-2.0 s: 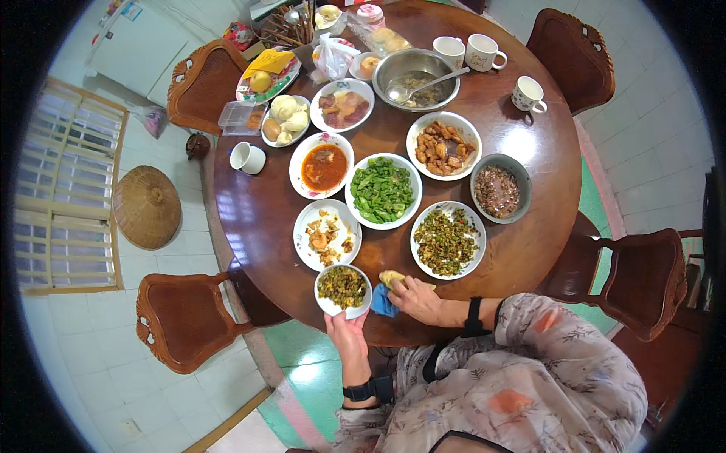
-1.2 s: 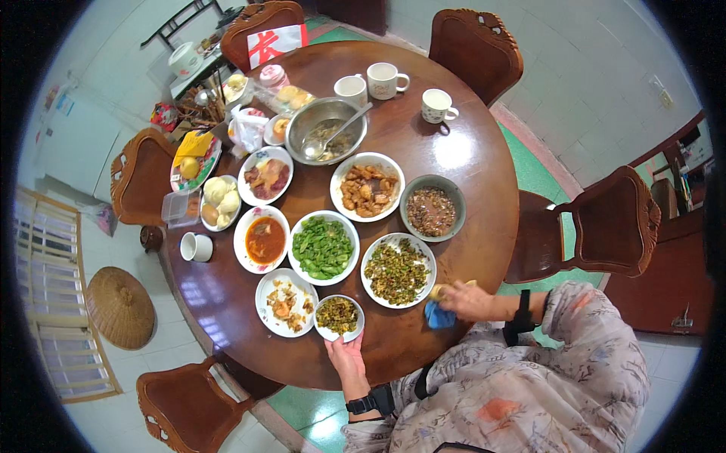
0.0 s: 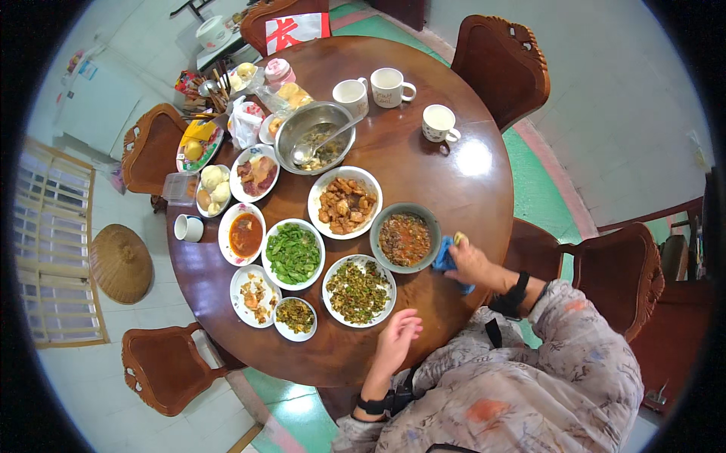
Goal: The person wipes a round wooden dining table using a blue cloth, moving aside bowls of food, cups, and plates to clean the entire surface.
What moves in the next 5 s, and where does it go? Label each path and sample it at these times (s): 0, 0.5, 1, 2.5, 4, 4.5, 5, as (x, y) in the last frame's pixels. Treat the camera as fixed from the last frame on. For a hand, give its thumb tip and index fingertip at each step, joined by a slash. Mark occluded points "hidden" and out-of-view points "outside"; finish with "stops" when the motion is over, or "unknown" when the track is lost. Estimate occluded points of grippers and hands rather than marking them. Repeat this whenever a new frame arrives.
blue and yellow cleaning cloth bunch: (451, 256) (432, 288) (412, 307) (421, 298) (427, 323) (478, 252) (464, 305)
left hand: (412, 322)/(414, 310) (445, 313)/(451, 290) (417, 320)/(418, 304) (426, 314)/(432, 295) (442, 326)/(421, 316) (489, 264)/(483, 245) (464, 319)/(471, 305)
right hand: (450, 271)/(451, 251) (531, 282)/(522, 273) (519, 174)/(510, 168) (369, 132)/(374, 134) (561, 277)/(555, 274) (559, 307)/(553, 304) (617, 336)/(612, 331)

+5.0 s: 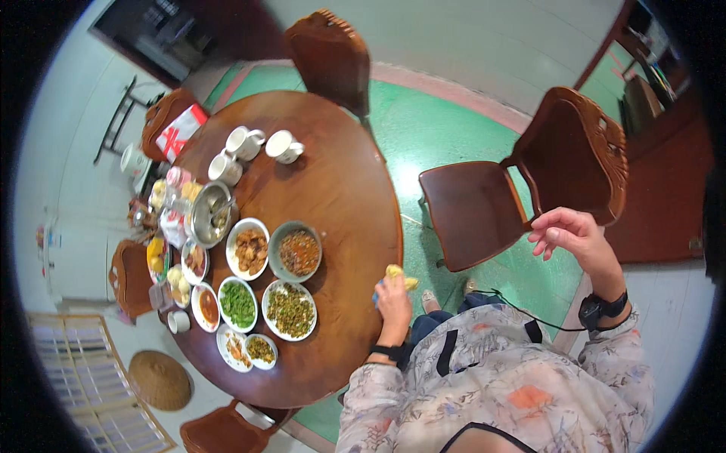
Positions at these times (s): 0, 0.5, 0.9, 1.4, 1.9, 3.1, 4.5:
blue and yellow cleaning cloth bunch: (394, 281) (503, 282) (623, 250) (651, 210) (634, 148) (492, 14) (350, 172)
left hand: (404, 293)/(399, 278) (499, 290)/(500, 272) (620, 253)/(625, 239) (648, 215)/(650, 202) (634, 152)/(630, 140) (491, 12)/(481, 11) (360, 158)/(341, 176)
right hand: (548, 232)/(537, 229) (675, 318)/(673, 294) unknown

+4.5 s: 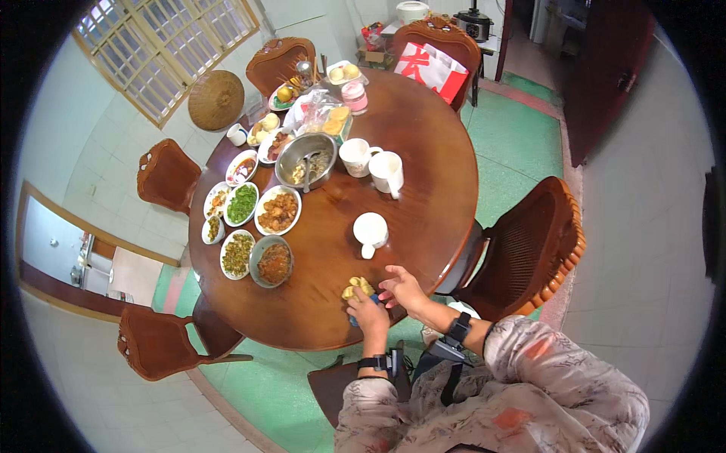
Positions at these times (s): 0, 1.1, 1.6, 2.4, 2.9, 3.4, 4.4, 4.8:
blue and yellow cleaning cloth bunch: (360, 296) (319, 225) (395, 221) (320, 254) (308, 310) (286, 310) (438, 236) (420, 281)
small white patterned mug: (371, 231) (393, 184) (441, 147) (362, 208) stops
left hand: (378, 304)/(353, 288) (334, 229)/(318, 219) (415, 228)/(399, 214) (341, 265)/(324, 250) (320, 316)/(310, 305) (301, 311)/(285, 305) (452, 249)/(447, 232) (424, 296)/(426, 281)
right hand: (385, 283)/(387, 268) (403, 203)/(400, 217) (452, 166)/(447, 182) (380, 222)/(383, 235) (375, 225)/(377, 236) (378, 264)/(376, 268) (474, 289)/(469, 277) (467, 301)/(461, 291)

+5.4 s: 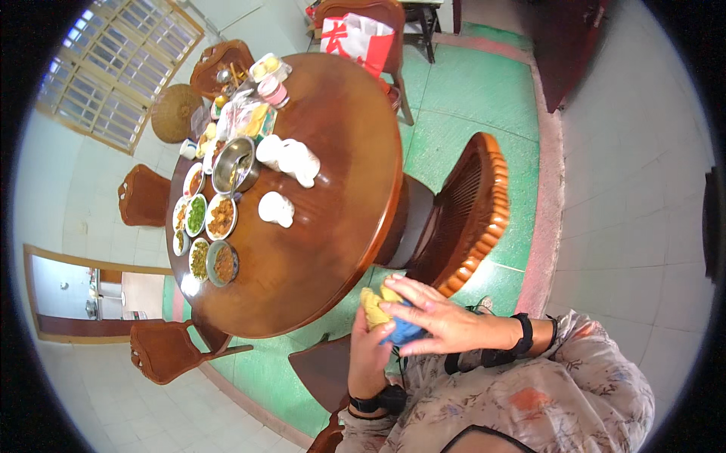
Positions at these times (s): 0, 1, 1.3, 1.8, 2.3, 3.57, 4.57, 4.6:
blue and yellow cleaning cloth bunch: (391, 315) (554, 79) (506, 41) (390, 58) (356, 183) (321, 90) (286, 103) (283, 103)
left hand: (393, 322)/(379, 287) (574, 94)/(541, 62) (525, 48)/(495, 29) (398, 53)/(378, 64) (357, 170)/(346, 184) (290, 96)/(274, 113) (302, 106)/(288, 127) (302, 105)/(288, 127)
right hand: (404, 345)/(387, 301) (565, 70)/(548, 74) (516, 36)/(501, 42) (433, 28)/(420, 37) (374, 63)/(371, 73) (334, 87)/(318, 89) (297, 103)/(284, 105) (293, 104)/(280, 105)

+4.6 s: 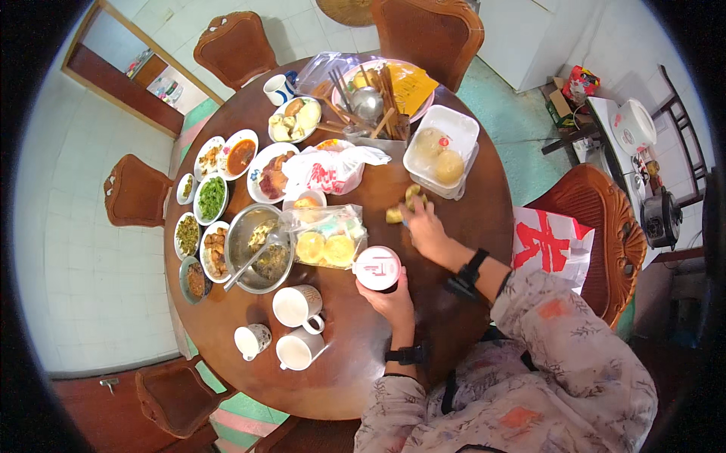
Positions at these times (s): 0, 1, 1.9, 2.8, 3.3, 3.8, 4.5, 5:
blue and yellow cleaning cloth bunch: (408, 207) (478, 197) (370, 278) (468, 320) (374, 356) (488, 192) (467, 261) (409, 386)
pink lidded jar: (378, 270) (380, 251) stops
left hand: (403, 268)/(358, 273) (402, 261)/(350, 255) (368, 391)/(358, 384) (369, 387)/(366, 381) (351, 395)/(351, 391) (378, 371)/(377, 366) (387, 367)/(386, 361) (423, 378)/(425, 373)
right hand: (414, 226)/(403, 205) (484, 216)/(476, 202) (368, 294)/(364, 277) (471, 340)/(461, 319) (390, 366)/(376, 361) (480, 210)/(481, 186) (467, 275)/(463, 258) (416, 397)/(401, 388)

